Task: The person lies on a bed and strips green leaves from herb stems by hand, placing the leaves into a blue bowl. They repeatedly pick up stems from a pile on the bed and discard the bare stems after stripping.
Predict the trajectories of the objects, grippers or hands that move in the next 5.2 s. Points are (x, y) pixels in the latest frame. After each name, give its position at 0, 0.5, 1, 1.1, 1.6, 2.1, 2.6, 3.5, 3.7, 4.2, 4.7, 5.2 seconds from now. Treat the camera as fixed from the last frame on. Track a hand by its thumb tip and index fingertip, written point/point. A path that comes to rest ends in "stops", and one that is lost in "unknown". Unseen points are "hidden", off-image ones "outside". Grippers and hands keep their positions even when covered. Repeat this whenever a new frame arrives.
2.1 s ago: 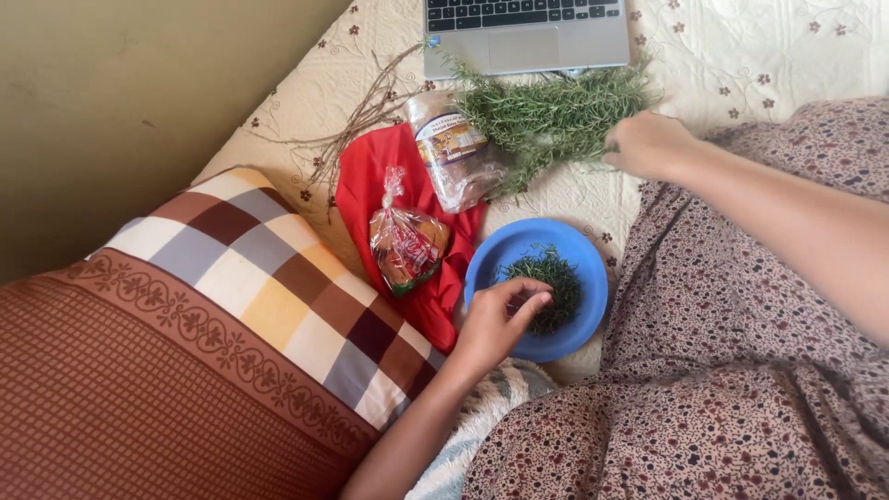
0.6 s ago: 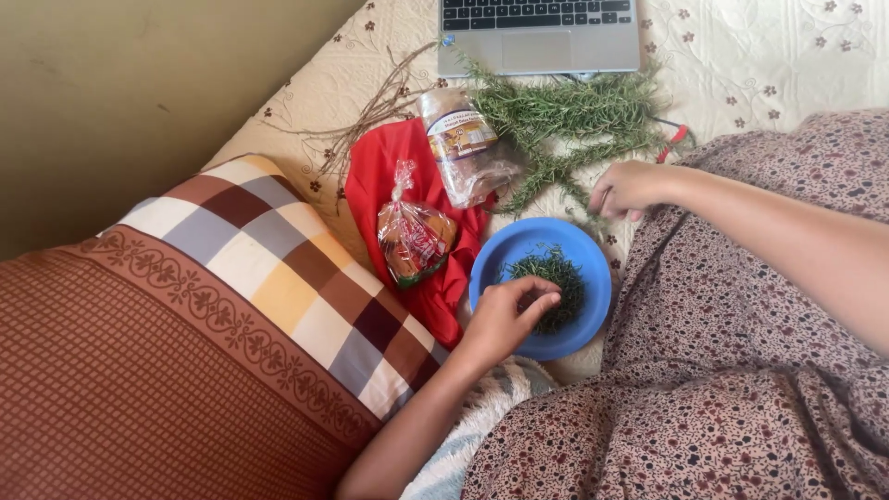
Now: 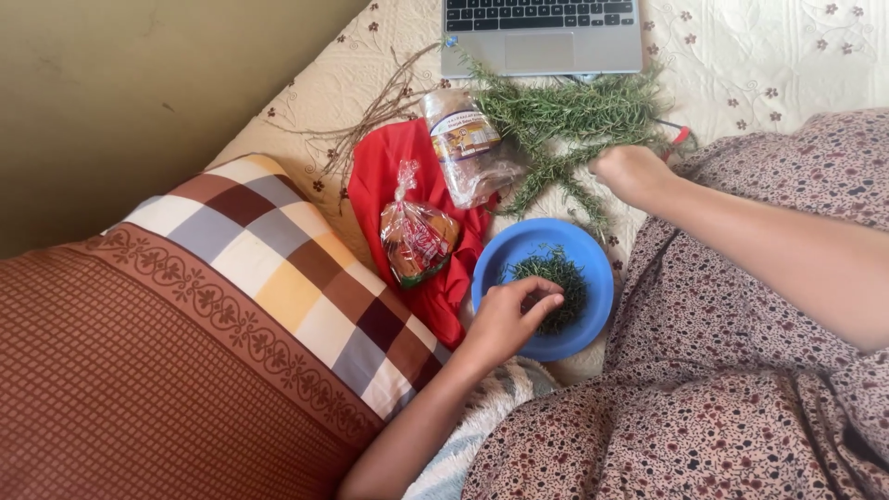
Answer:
left hand: (561, 297)/(562, 290) (538, 278)/(538, 272) (542, 279)/(541, 274) (541, 279)/(541, 276) (549, 282)/(548, 279) (549, 284)/(551, 283) (546, 286)/(548, 281) (551, 291)/(552, 286) stops
right hand: (599, 182)/(603, 180) (591, 204)/(586, 210) (559, 248)/(575, 246) (579, 218)/(594, 213) (578, 177)/(577, 170) (589, 143)/(569, 106) (706, 125)/(711, 138) (718, 112)/(715, 136) (608, 178)/(610, 184) (588, 199)/(585, 185) (583, 186)/(581, 176) (580, 143)/(578, 127)

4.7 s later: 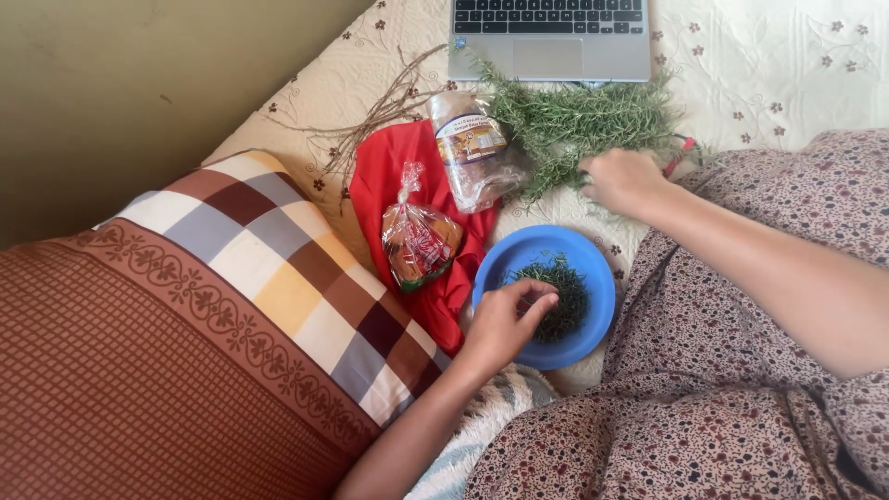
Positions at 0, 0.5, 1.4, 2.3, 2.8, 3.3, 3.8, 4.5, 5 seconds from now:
long leafy rosemary sprig: hidden (586, 143) (624, 286) (582, 367) (574, 374) (583, 366) (585, 374) (578, 366) (572, 359)
left hand: (555, 296)/(554, 291) (557, 297)/(556, 292) (541, 278)/(547, 250) (592, 312)/(609, 310) (600, 323)/(610, 334) (605, 330)/(608, 327) (607, 339)/(605, 341) (604, 331)/(602, 327) (584, 320)/(591, 316)
right hand: (588, 192)/(585, 181) (586, 148)/(585, 132) (641, 271)/(633, 248) (619, 306)/(621, 268) (600, 321)/(598, 282) (624, 318)/(599, 306) (626, 345)/(618, 335) (608, 328)/(615, 339) (596, 320)/(607, 324)

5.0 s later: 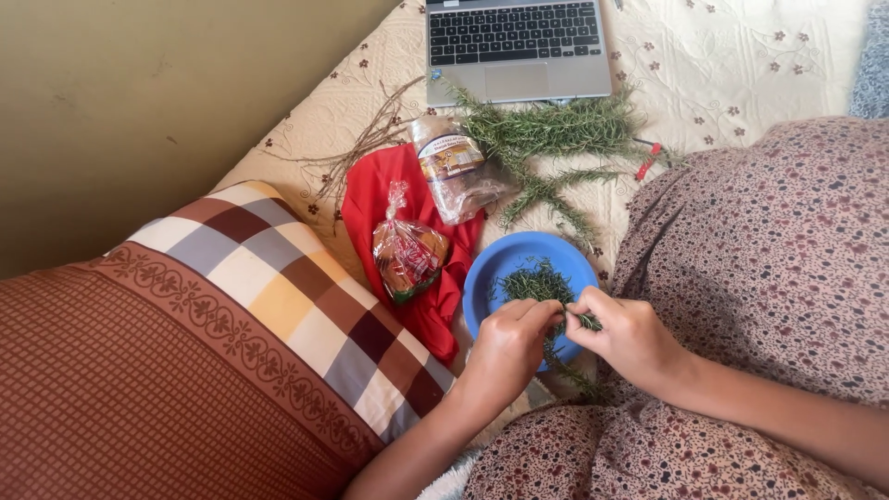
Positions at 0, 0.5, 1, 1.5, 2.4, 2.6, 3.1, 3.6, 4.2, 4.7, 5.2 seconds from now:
long leafy rosemary sprig: (557, 361) (558, 360) (520, 288) (532, 143) hidden hidden hidden hidden hidden hidden hidden
short rosemary sprig: (588, 321) (591, 293) (599, 296) (578, 167) (565, 304) (560, 307) (553, 301) (552, 303) (552, 305) (553, 306) (559, 310)
left hand: (556, 315)/(562, 312) (558, 310)/(557, 308) (459, 255)/(476, 241) (485, 263)/(495, 243) (557, 308)/(552, 301) (552, 304)/(549, 299) (544, 300)/(541, 300) (555, 314)/(548, 300) (553, 318)/(542, 287) (557, 318)/(548, 291) (562, 327)/(556, 301)
right hand: (570, 316)/(579, 319) (585, 295)/(578, 291) (574, 320)/(565, 314) (570, 177)/(566, 171) (572, 308)/(565, 289) (567, 305)/(560, 288) (559, 305)/(554, 290) (564, 305)/(558, 299) (561, 300)/(551, 296) (562, 308)/(552, 304) (570, 299)/(567, 300)

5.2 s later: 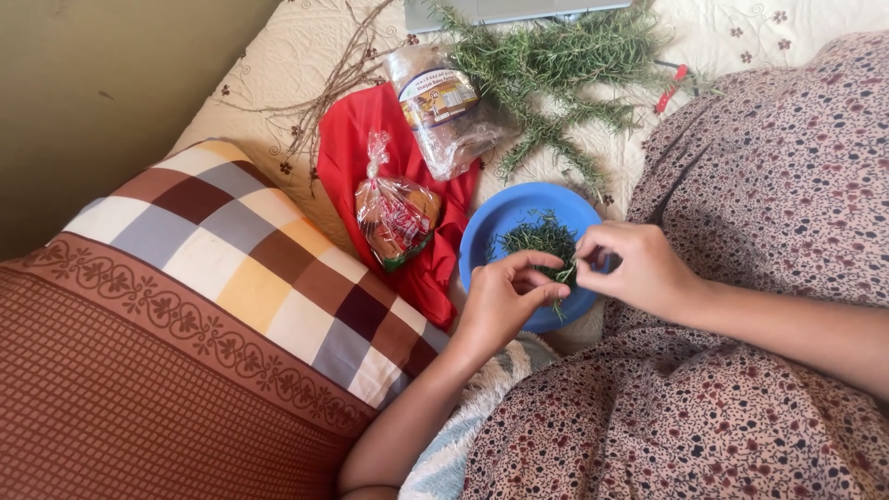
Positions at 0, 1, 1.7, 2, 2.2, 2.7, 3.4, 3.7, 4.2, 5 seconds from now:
short rosemary sprig: (565, 274) (561, 262) (558, 258) (566, 259) (561, 256) (558, 258) (556, 250) (555, 256) stops
left hand: (569, 295)/(563, 265) (560, 275)/(551, 266) (557, 270)/(546, 258) (558, 278)/(553, 267) (556, 272)/(549, 260) (557, 272)/(549, 260) (552, 269)/(550, 259) (549, 266)/(547, 254) (556, 274)/(554, 264) (554, 274)/(551, 264)
right hand: (578, 260)/(574, 261) (574, 266)/(566, 254) (567, 268)/(559, 256) (575, 261)/(571, 252) (578, 247)/(569, 246) (571, 265)/(564, 259) (579, 242)/(566, 244) (568, 266)/(568, 249) (569, 263)/(560, 260) (563, 264)/(557, 256)

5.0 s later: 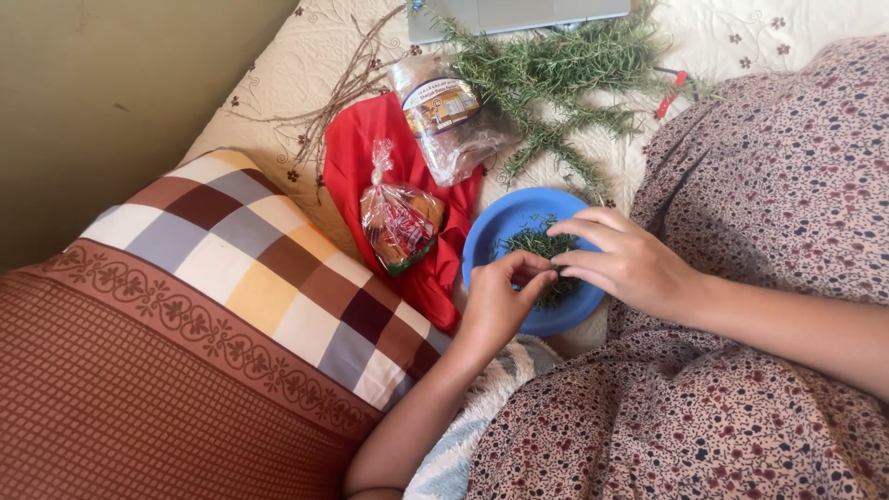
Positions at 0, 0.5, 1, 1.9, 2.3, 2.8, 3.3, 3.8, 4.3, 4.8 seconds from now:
short rosemary sprig: (557, 265) (564, 257) (553, 250) (560, 258) (553, 251) (563, 258) (561, 268) (516, 242) (543, 246) (553, 257)
left hand: (555, 277)/(552, 267) (555, 281)/(553, 257) (550, 257)/(549, 248) (555, 275)/(552, 265) (553, 261)/(549, 249) (558, 272)/(555, 262) (554, 260)/(550, 259) (506, 233)/(512, 237) (534, 242)/(540, 245) (545, 250)/(548, 242)
right hand: (564, 266)/(558, 258) (579, 237)/(571, 229) (570, 262)/(562, 248) (575, 245)/(570, 241) (569, 271)/(561, 255) (569, 274)/(569, 274) (570, 278)/(570, 280) (574, 296)/(573, 294) (568, 271)/(571, 261) (565, 261)/(557, 255)

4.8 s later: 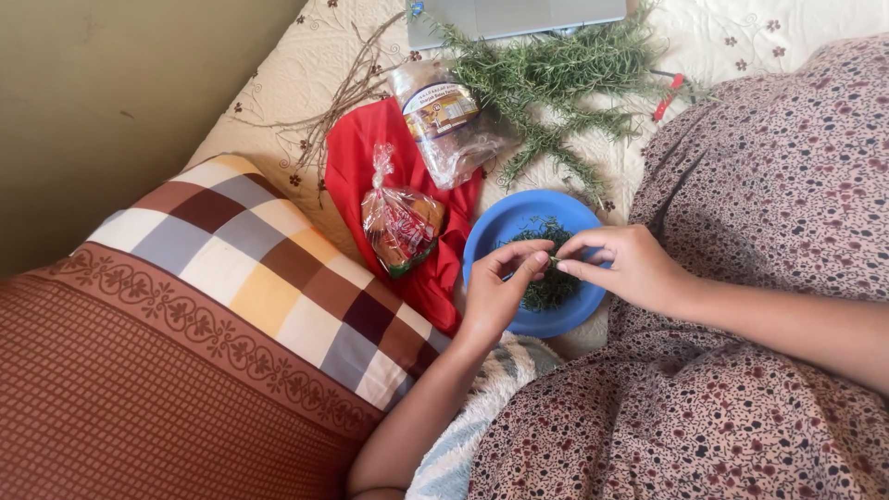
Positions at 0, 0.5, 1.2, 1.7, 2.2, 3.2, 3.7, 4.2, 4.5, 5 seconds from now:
short rosemary sprig: (553, 258) (558, 254) (561, 254) (558, 262) (553, 250) (532, 252) (529, 255) (554, 260) (553, 263) (467, 119)
left hand: (545, 252)/(548, 244) (545, 261)/(545, 254) (551, 260)/(553, 257) (548, 266)/(549, 266) (543, 259)/(543, 254) (525, 257)/(526, 250) (525, 255)/(518, 249) (549, 265)/(548, 263) (548, 268)/(547, 266) (545, 275)/(545, 270)
right hand: (564, 262)/(556, 256) (561, 271)/(555, 252) (564, 261)/(556, 254) (568, 260)/(562, 251) (578, 240)/(555, 233) (582, 248)/(566, 248) (569, 269)/(560, 271) (569, 268)/(559, 252) (568, 272)/(557, 257) (470, 117)/(469, 113)

